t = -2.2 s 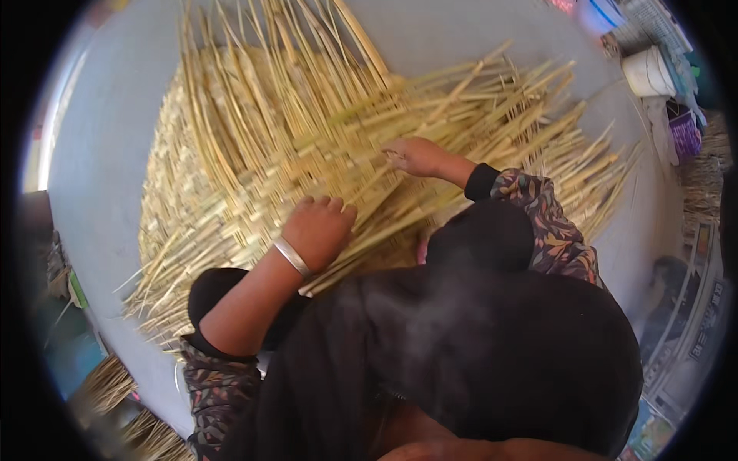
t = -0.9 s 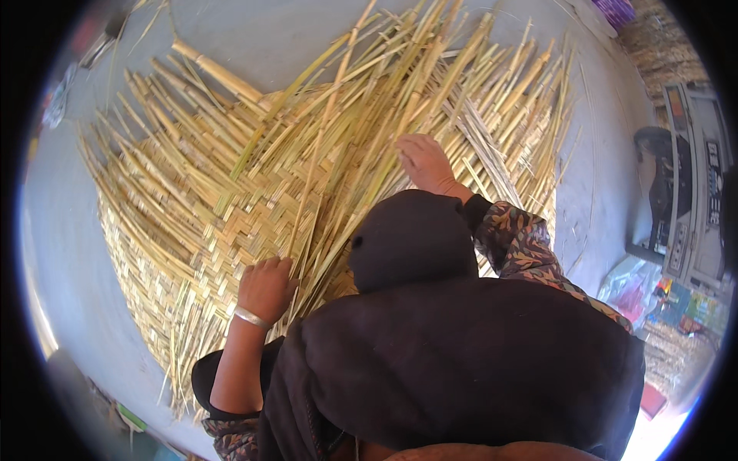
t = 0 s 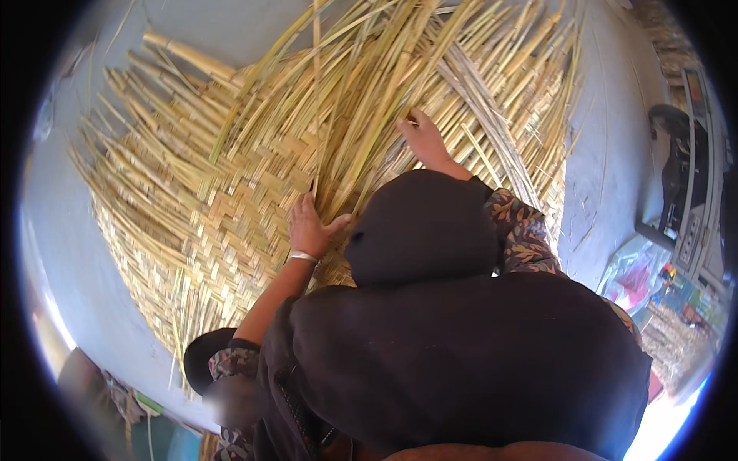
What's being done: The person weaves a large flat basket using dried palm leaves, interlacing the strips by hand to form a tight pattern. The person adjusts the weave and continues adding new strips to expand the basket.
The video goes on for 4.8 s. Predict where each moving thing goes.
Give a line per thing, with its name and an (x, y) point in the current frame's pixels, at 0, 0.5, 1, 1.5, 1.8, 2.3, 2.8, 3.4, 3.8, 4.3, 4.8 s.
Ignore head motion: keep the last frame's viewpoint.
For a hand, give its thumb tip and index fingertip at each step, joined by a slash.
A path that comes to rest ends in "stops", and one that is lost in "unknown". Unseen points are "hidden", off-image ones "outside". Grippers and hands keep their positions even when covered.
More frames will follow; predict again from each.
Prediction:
wide yellow-green palm leaf strip: (251, 78) (251, 78) (251, 78) (251, 78) (251, 78) (251, 78) (259, 67) (264, 65) (299, 59) (265, 41) (335, 41)
bunch of long palm leaf strips: (363, 127) (351, 144) (367, 156) (362, 163) (358, 163) (362, 170) (344, 188) stops
left hand: (341, 219)/(306, 193) (329, 224)/(320, 196) (331, 232)/(325, 207) (332, 230)/(326, 205) (333, 231)/(326, 207) (342, 232)/(325, 215) (247, 98)/(238, 94) (244, 99)/(250, 109) (253, 125)/(255, 125) (256, 115)/(249, 113) (240, 118)/(234, 128)
right hand: (399, 120)/(410, 113) (361, 124)/(366, 115) (328, 134)/(307, 126) (304, 138)/(294, 133) (300, 139)/(291, 133) (285, 136)/(267, 130) (283, 117)/(277, 110) (283, 94)/(281, 92) (280, 89)/(275, 86) (284, 156)/(280, 151) (241, 81)/(242, 77)

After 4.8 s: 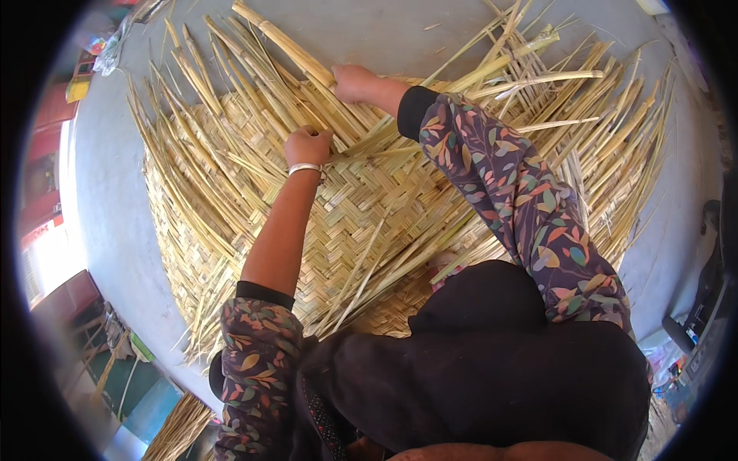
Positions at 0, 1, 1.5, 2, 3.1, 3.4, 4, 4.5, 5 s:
wide yellow-green palm leaf strip: (459, 86) (438, 125) (428, 145) (358, 82) (315, 50) (337, 52) (424, 140) (392, 116) (322, 76)
left hand: (329, 130)/(319, 138) (325, 108)/(325, 121) (344, 150)/(339, 138) (335, 143)/(329, 139) (333, 132)/(320, 134) (337, 134)/(331, 128) (339, 138)/(336, 132) (330, 130)/(327, 131) (312, 131)/(307, 134)
right hand: (337, 90)/(339, 84) (346, 93)/(333, 78) (368, 107)/(376, 94) (365, 105)/(372, 103) (324, 112)/(317, 99) (323, 103)/(321, 93) (373, 79)/(372, 76) (376, 90)/(377, 76) (336, 93)/(331, 93)

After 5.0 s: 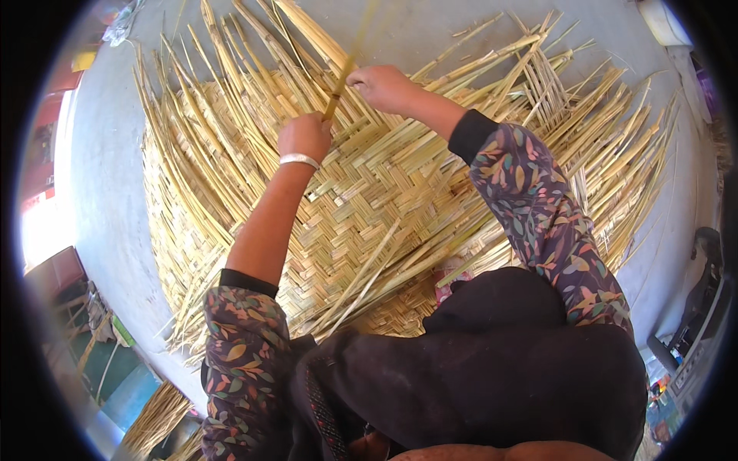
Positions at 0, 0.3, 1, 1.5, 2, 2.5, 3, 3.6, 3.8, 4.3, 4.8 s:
wide yellow-green palm leaf strip: (347, 67) (268, 65) (277, 81) (275, 77) (279, 79) (271, 71) (339, 32) (385, 95) (383, 94) (388, 96) (381, 82)
left hand: (330, 122)/(323, 125) (310, 121)/(303, 133) (312, 123)/(312, 135) (315, 122)/(313, 135) (315, 123)/(313, 134) (315, 124)/(312, 139) (328, 125)/(323, 124) (323, 136)/(309, 125) (332, 161)/(314, 144) stops
right hand: (359, 86)/(353, 86) (333, 80)/(332, 80) (322, 69)/(328, 64) (312, 71)/(319, 63) (314, 81)/(315, 77) (326, 79)/(327, 74) (316, 86)/(318, 75) (390, 81)/(389, 77) (388, 81)/(387, 76) (393, 89)/(391, 79) (521, 163)/(522, 153)

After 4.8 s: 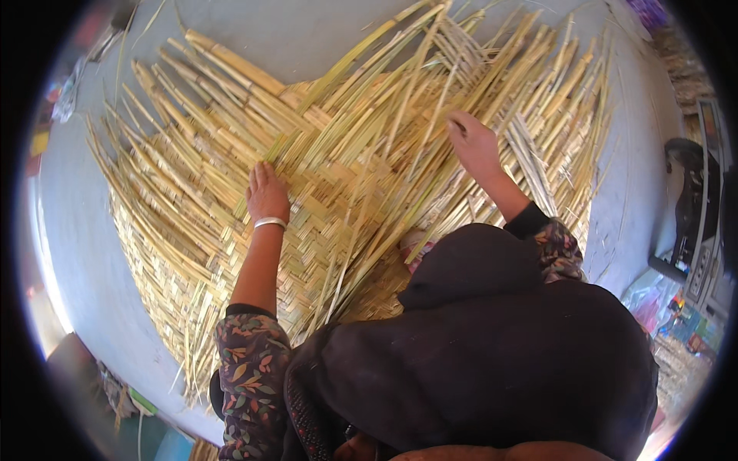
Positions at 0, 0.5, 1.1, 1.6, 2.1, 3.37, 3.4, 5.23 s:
left hand: (283, 180)/(266, 162) (305, 190)/(294, 179) (364, 214)/(358, 212) (366, 219)/(364, 216) (346, 220)/(342, 214) (337, 220)/(334, 217) (337, 220)/(334, 217) (109, 148)/(110, 120)
right hand: (451, 124)/(450, 114) (506, 167)/(512, 162) (521, 173)/(525, 160) (529, 163)/(528, 152) (529, 177)/(531, 168) (531, 194)/(534, 191) (531, 196)/(535, 192) unknown

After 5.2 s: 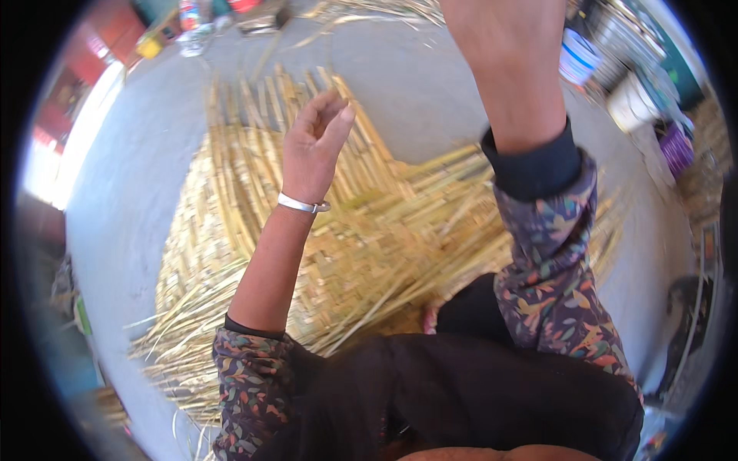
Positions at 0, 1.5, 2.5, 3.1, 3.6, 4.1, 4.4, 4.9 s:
long pale palm leaf strip: hidden (334, 123) (357, 126) (349, 125) (353, 125) (359, 126) (326, 148) (323, 156)
left hand: (357, 108)/(342, 92) (285, 189)/(281, 189) (296, 186)/(290, 184) (297, 184)/(295, 181) (298, 182)/(294, 178) (297, 180)/(291, 176) (299, 192)/(299, 190) (304, 197)/(304, 194)

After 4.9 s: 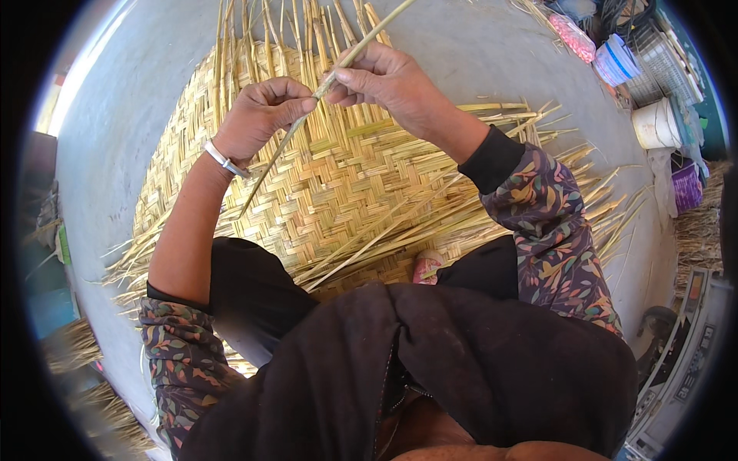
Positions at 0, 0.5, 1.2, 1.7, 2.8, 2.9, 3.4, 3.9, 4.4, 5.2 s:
long pale palm leaf strip: (344, 62) (360, 56) (358, 64) (363, 61) (376, 66) (375, 67) (370, 72) (379, 46) (393, 63) (294, 100)
left hand: (312, 104)/(311, 103) (295, 112)/(293, 111) (322, 92)/(319, 94) (314, 113)/(310, 111) (308, 110)/(307, 110) (310, 110)/(311, 112) (309, 112)/(311, 116) (178, 118)/(178, 108) (320, 94)/(321, 81) (325, 117)/(322, 114)
right hand: (342, 72)/(333, 75) (404, 31)/(396, 31) (357, 65)/(353, 68) (376, 51)/(374, 48) (411, 49)/(412, 50) (413, 48)/(415, 50) (417, 47)/(417, 49) (467, 37)/(464, 37) (362, 74)/(351, 78) (374, 96)/(379, 96)

